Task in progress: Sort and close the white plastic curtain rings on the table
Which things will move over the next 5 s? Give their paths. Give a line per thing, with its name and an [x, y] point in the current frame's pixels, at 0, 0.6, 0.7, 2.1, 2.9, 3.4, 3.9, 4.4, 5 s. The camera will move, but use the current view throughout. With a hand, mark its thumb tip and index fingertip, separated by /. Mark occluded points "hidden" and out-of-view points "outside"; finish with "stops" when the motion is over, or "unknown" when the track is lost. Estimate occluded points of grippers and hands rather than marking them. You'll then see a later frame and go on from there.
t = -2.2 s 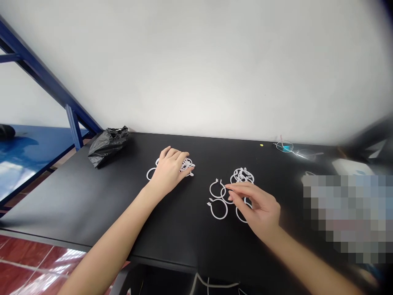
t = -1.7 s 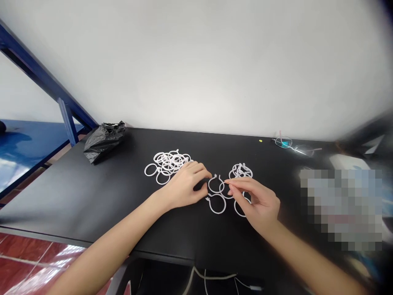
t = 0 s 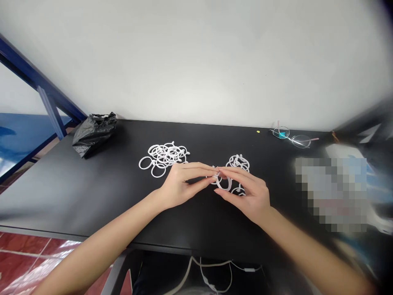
white plastic curtain ring: [223, 182] [224, 182] [212, 166] [182, 143] stops
white plastic curtain ring: [213, 176] [213, 176] [213, 176] [216, 173] [212, 174] [209, 183] [186, 159] [177, 165] [177, 165]
left hand: [214, 180]/[221, 179] [214, 179]/[221, 179] [204, 168]/[209, 167] [214, 183]/[212, 184] [216, 175]/[218, 165] [222, 192]/[217, 180] [192, 160]/[194, 153] [208, 176]/[210, 169] [214, 185]/[215, 186]
right hand: [218, 189]/[218, 172] [218, 191]/[222, 167] [224, 188]/[229, 162] [233, 175]/[229, 171] [224, 181]/[223, 180] [223, 188]/[219, 188] [230, 175]/[225, 170] [233, 172]/[227, 168] [235, 172]/[229, 168]

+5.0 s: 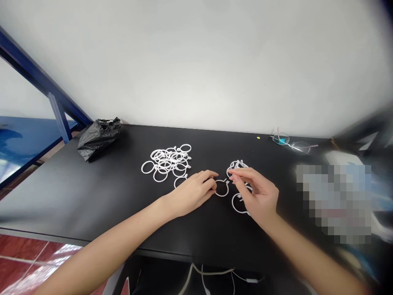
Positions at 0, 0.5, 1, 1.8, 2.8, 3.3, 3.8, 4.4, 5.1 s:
white plastic curtain ring: [221, 188] [212, 186] [218, 181] [211, 183] [194, 165] [183, 162] [183, 162] [183, 162] hidden
white plastic curtain ring: [240, 203] [240, 203] [240, 203] [240, 203] [240, 203] [240, 203] [241, 203] [219, 184] [212, 181]
left hand: [215, 191]/[217, 191] [216, 195]/[210, 196] [219, 190]/[220, 177] [223, 194]/[222, 177] [200, 168]/[199, 156] [186, 161]/[187, 149] [235, 234]/[243, 209] [220, 194]/[218, 193] [222, 194]/[218, 173]
right hand: [236, 178]/[230, 174] [235, 178]/[230, 174] [229, 179]/[226, 173] [226, 187]/[224, 182] [229, 181]/[229, 170] [232, 179]/[229, 174] [250, 171]/[246, 168] [241, 173]/[238, 168] [229, 187]/[226, 186]

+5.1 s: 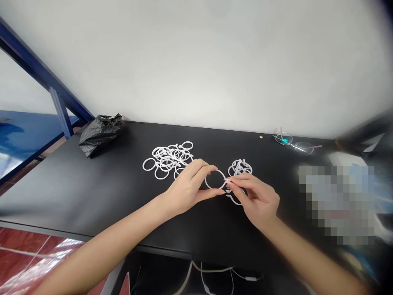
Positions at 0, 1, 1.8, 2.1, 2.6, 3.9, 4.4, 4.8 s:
white plastic curtain ring: [215, 179] [200, 166] hidden hidden [197, 167] stops
white plastic curtain ring: [237, 195] [237, 195] [222, 188] [221, 184] [224, 178] [212, 197] [216, 197] [216, 197]
left hand: [224, 193]/[220, 171] [204, 169]/[201, 157] [207, 174]/[209, 170] [209, 178]/[212, 175] [225, 184]/[226, 175] [226, 205]/[219, 197] [224, 199]/[211, 206] [224, 199]/[212, 202]
right hand: [231, 186]/[229, 185] [233, 180]/[233, 174] [218, 200]/[215, 190] [219, 191]/[222, 195] [225, 191]/[223, 197] [222, 197]/[227, 204] [225, 207]/[226, 214] [225, 205]/[223, 212]

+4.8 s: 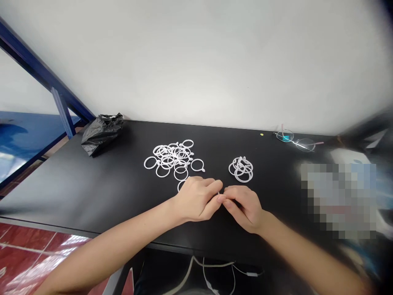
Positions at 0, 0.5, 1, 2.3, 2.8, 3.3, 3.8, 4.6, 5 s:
white plastic curtain ring: [217, 193] [188, 185] hidden hidden hidden hidden hidden hidden hidden
white plastic curtain ring: [236, 169] [234, 169] [227, 171] [211, 184] [213, 185] [212, 186] [200, 166] [197, 161] [197, 161]
left hand: [225, 195]/[213, 199] [208, 169]/[205, 165] [220, 173]/[225, 171] [228, 193]/[220, 178] [227, 195]/[221, 182] [222, 192]/[219, 185] [210, 172]/[209, 162] [209, 172]/[212, 172] [210, 174]/[213, 173]
right hand: [225, 201]/[224, 208] [231, 174]/[231, 174] [231, 180]/[227, 182] [224, 188]/[223, 186] [227, 188]/[224, 184] [226, 189]/[224, 187] [231, 174]/[229, 166] [238, 169]/[233, 166] [236, 173]/[226, 169]

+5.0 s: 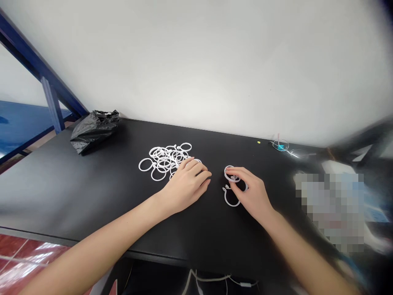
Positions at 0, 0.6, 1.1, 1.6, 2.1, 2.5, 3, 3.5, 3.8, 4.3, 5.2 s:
white plastic curtain ring: [241, 184] [238, 172] [219, 181] [217, 185] [217, 188] [199, 169] [198, 168] stops
white plastic curtain ring: [232, 196] [232, 196] [232, 196] [232, 196] [232, 196] [232, 196] [229, 196] [213, 187] [212, 184] [211, 184] hidden
white plastic curtain ring: [232, 174] [232, 174] [232, 174] [232, 174] [232, 174] [232, 174] [232, 174] [232, 174] [232, 174] [232, 174] [223, 175]
left hand: [208, 179]/[211, 178] [219, 195]/[225, 177] [221, 183]/[224, 176] [221, 196]/[227, 177] [222, 199]/[228, 180] [201, 176]/[209, 159] [208, 180]/[213, 177] [221, 199]/[222, 175] [221, 196]/[222, 180] [219, 193]/[222, 183] [211, 186]/[217, 177]
right hand: [233, 180]/[224, 175] [236, 171]/[235, 171] [221, 192]/[211, 195] [230, 187]/[229, 177] [229, 186]/[227, 185] [221, 190]/[226, 189] [223, 194]/[220, 195] [223, 191]/[224, 191] [225, 189]/[223, 183] [226, 189]/[221, 189] [227, 181]/[224, 184]

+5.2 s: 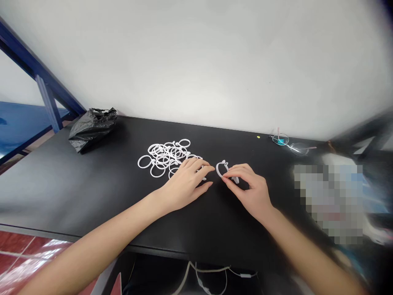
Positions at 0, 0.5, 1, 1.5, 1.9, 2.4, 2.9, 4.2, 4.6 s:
white plastic curtain ring: [222, 170] [215, 175] [212, 176] [208, 182] [207, 182] [203, 181] [201, 181] stops
white plastic curtain ring: [235, 178] [235, 178] [235, 178] [235, 178] [235, 178] [232, 178] [230, 185] [214, 179] [214, 178]
left hand: [210, 181]/[217, 172] [215, 171]/[215, 183] [209, 165]/[205, 180] [223, 192]/[214, 179] [225, 192]/[212, 180] [217, 189]/[207, 179] [212, 190]/[209, 175] [220, 190]/[219, 170] [219, 189]/[220, 170]
right hand: [226, 176]/[224, 179] [225, 185]/[223, 179] [226, 184]/[222, 179] [223, 189]/[217, 183] [224, 189]/[217, 185] [222, 182]/[223, 180] [221, 182]/[218, 184] [228, 184]/[230, 180] [228, 183]/[231, 182]

